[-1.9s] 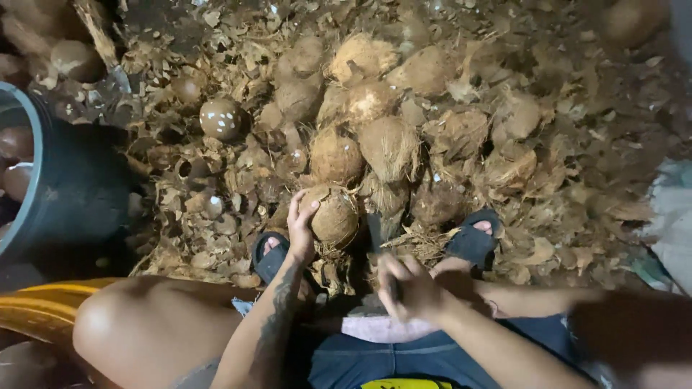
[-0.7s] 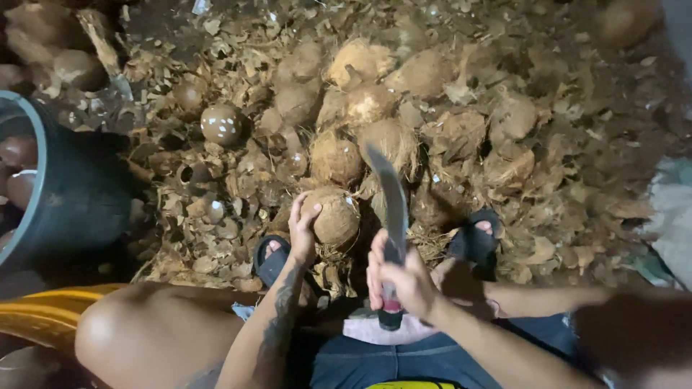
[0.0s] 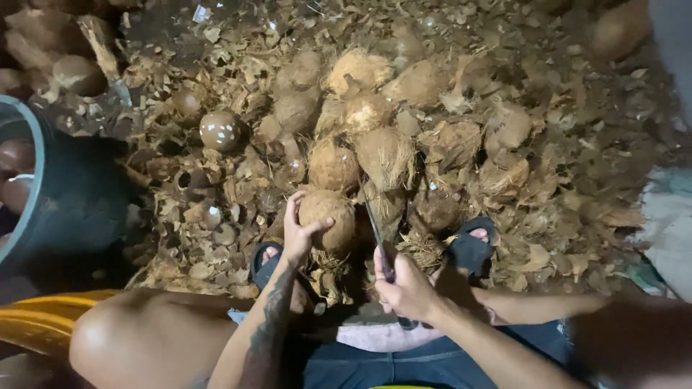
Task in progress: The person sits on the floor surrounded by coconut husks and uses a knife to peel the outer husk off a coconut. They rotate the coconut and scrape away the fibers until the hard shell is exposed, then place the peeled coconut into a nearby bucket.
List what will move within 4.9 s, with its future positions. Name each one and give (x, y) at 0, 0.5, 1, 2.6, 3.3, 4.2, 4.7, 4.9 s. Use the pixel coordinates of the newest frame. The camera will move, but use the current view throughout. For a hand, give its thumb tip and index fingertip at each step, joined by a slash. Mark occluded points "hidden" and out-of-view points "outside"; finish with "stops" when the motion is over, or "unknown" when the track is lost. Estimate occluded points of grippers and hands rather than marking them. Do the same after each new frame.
curved knife with pink and black handle: (385, 259) (364, 262) (368, 260) (366, 269) (359, 278) (398, 248) (365, 263) (367, 260)
left hand: (329, 219)/(307, 190) (322, 211)/(309, 188) (329, 214)/(313, 188) (307, 197)/(323, 210) (311, 192)/(310, 209) (310, 207)/(309, 207) stops
right hand: (374, 277)/(379, 286) (365, 280)/(369, 281) (370, 279)/(367, 264) (368, 286)/(366, 287) (359, 304)/(361, 297) (392, 256)/(386, 277) (373, 284)/(378, 286) (361, 263)/(377, 286)

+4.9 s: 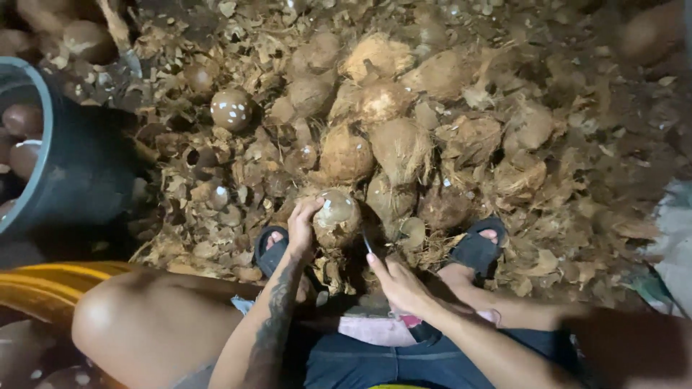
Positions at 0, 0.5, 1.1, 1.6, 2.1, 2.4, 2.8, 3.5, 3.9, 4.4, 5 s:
curved knife with pink and black handle: (373, 255) (378, 260) (389, 252) (448, 282) (384, 248) (439, 278) (380, 255) (373, 246) (395, 257) (371, 250) (446, 254)
right hand: (367, 258)/(381, 282) (377, 278)/(377, 256) (385, 278)/(381, 270) (399, 298)/(400, 306) (379, 272)/(382, 272) (390, 301)/(399, 314) (376, 270)/(377, 269) (377, 263)/(374, 249) (384, 275)/(383, 280) (372, 277)/(370, 271) (394, 278)/(398, 283)

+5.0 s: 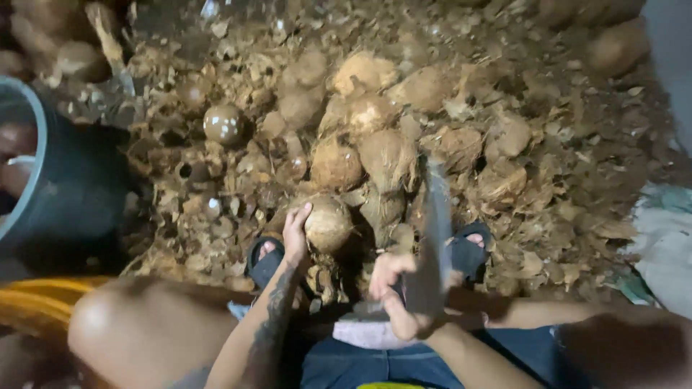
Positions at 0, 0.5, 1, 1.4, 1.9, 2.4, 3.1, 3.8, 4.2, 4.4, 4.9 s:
curved knife with pink and black handle: (430, 254) (378, 245) (368, 250) (370, 257) (369, 270) (375, 259) (376, 256) (380, 255) (384, 251) (432, 297) (382, 241)
left hand: (308, 209)/(308, 213) (306, 208)/(308, 209) (311, 203)/(301, 205) (311, 199)/(297, 216) (309, 208)/(316, 214) (309, 210)/(307, 199) (317, 209)/(307, 207) (332, 211)/(318, 204) (327, 206)/(319, 204) (320, 207)/(314, 207) (319, 208)/(311, 204)
right hand: (383, 280)/(386, 283) (368, 274)/(368, 263) (364, 282)/(361, 271) (372, 276)/(373, 278) (375, 293)/(382, 298) (370, 282)/(372, 287) (365, 273)/(365, 271) (386, 290)/(388, 292) (371, 282)/(376, 277) (377, 289)/(380, 283) (375, 264)/(372, 256)

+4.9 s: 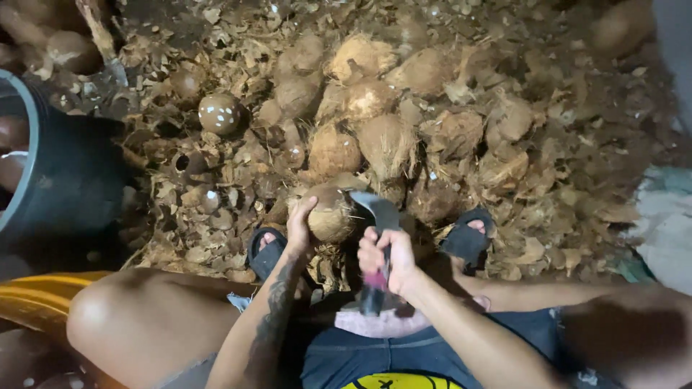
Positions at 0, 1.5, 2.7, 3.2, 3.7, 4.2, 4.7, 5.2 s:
round brown coconut: (330, 214) (317, 221) (331, 215) stops
curved knife with pink and black handle: (385, 229) (361, 256) (373, 252) (400, 226) (381, 242) (378, 247) (374, 251) (364, 248)
left hand: (321, 195)/(314, 191) (304, 213)/(303, 191) (342, 205)/(313, 190) (316, 202)/(306, 194) (320, 201)/(308, 194) (316, 192)/(311, 194) (323, 190)/(305, 194) (311, 190)/(306, 194)
right hand: (377, 251)/(375, 243) (361, 280)/(363, 276) (371, 271)/(371, 272) (380, 248)/(382, 239) (376, 266)/(379, 263) (375, 269)/(371, 268) (367, 272)/(368, 259) (362, 276)/(360, 266)

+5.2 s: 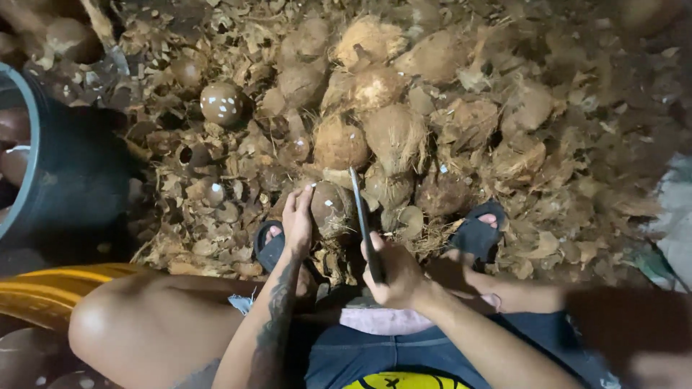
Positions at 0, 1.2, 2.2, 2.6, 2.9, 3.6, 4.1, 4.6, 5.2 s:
round brown coconut: (330, 211) (321, 217) (327, 214) (320, 218) (319, 219) (326, 229) (328, 220) (322, 224) (343, 225)
curved knife with pink and black handle: (368, 243) (388, 231) (365, 236) (379, 231) (366, 266) (397, 227) (382, 237) (354, 250) (399, 230)
left hand: (311, 184)/(307, 188) (299, 192)/(299, 190) (308, 191)/(299, 191) (303, 199)/(307, 193) (302, 194)/(308, 203) (328, 213)/(321, 196) (315, 199)/(313, 196) (314, 192)/(310, 197) (339, 201)/(328, 211)
right hand: (366, 271)/(363, 261) (382, 243)/(377, 235) (365, 265)/(362, 252) (368, 260)/(369, 255) (375, 279)/(375, 281) (378, 259)/(383, 257) (376, 264)/(378, 261) (362, 278)/(357, 259) (381, 250)/(383, 245)

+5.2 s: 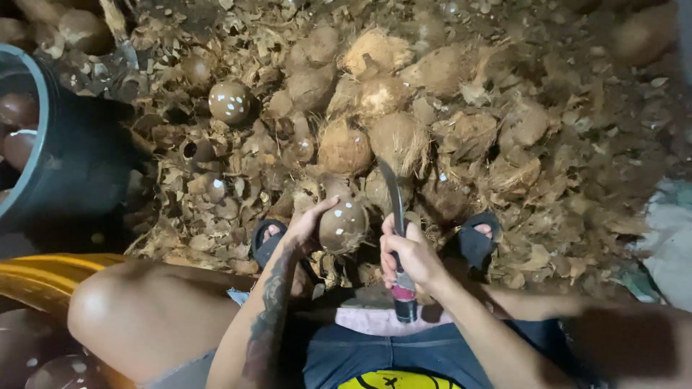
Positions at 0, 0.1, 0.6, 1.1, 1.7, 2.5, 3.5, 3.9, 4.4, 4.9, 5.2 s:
round brown coconut: (343, 224) (341, 221) (326, 211) (326, 217) (323, 213) (317, 211) (311, 199) (318, 195) (340, 206) (352, 208) (356, 216)
curved knife with pink and black handle: (399, 227) (406, 225) (379, 240) (360, 251) (384, 217) (365, 227) (368, 219) (429, 165) (443, 167) (442, 188) (442, 188)
left hand: (341, 199)/(329, 209) (334, 193)/(328, 205) (308, 194)/(315, 197) (324, 189)/(307, 196) (311, 192)/(306, 197) (318, 186)/(306, 191) (284, 176)/(302, 175) (278, 178)/(317, 179) (312, 185)/(333, 178) (338, 178)/(352, 169) (357, 188)/(368, 178)
right hand: (381, 246)/(383, 241) (391, 252)/(391, 245) (381, 278)/(380, 278) (357, 272)/(357, 261) (363, 248)/(369, 234) (360, 251)/(355, 241) (366, 249)/(370, 238) (410, 197)/(438, 168) (431, 187)/(450, 173) (377, 196)/(372, 180) (367, 195)/(353, 186)

